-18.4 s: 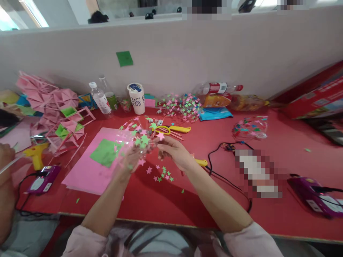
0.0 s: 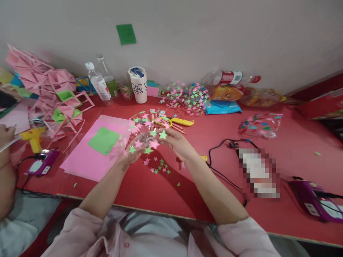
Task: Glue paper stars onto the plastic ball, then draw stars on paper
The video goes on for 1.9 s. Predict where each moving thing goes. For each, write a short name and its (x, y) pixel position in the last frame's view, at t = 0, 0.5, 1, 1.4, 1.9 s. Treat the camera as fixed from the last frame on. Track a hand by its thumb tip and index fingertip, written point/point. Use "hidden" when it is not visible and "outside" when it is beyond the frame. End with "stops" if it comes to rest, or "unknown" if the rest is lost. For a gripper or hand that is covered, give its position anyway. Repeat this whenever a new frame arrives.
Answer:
left hand: (146, 139)/(147, 137) (148, 142)/(150, 136) (151, 147)/(152, 144) stops
right hand: (160, 137)/(158, 132) (156, 137)/(154, 134) (155, 138)/(157, 140) (155, 140)/(156, 142) (153, 141)/(152, 142)

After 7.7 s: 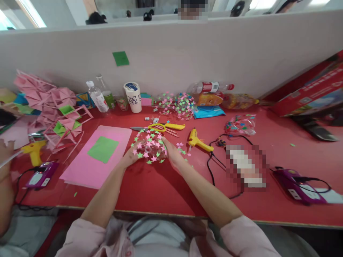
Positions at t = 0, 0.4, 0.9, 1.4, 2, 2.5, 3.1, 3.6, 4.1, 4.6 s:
small white wire string light: (147, 119) (147, 119) (147, 119) (147, 117) (170, 95) (147, 125) (154, 127) (152, 124) (148, 126) (158, 122)
right hand: (162, 136)/(154, 141) (163, 137)/(157, 139) (163, 134)/(159, 137) (147, 118)/(146, 118) (168, 97)/(170, 94) (151, 130)/(148, 130) (172, 119)/(172, 104) (169, 119)/(163, 117) (158, 131)/(153, 130) (161, 122)/(157, 124)

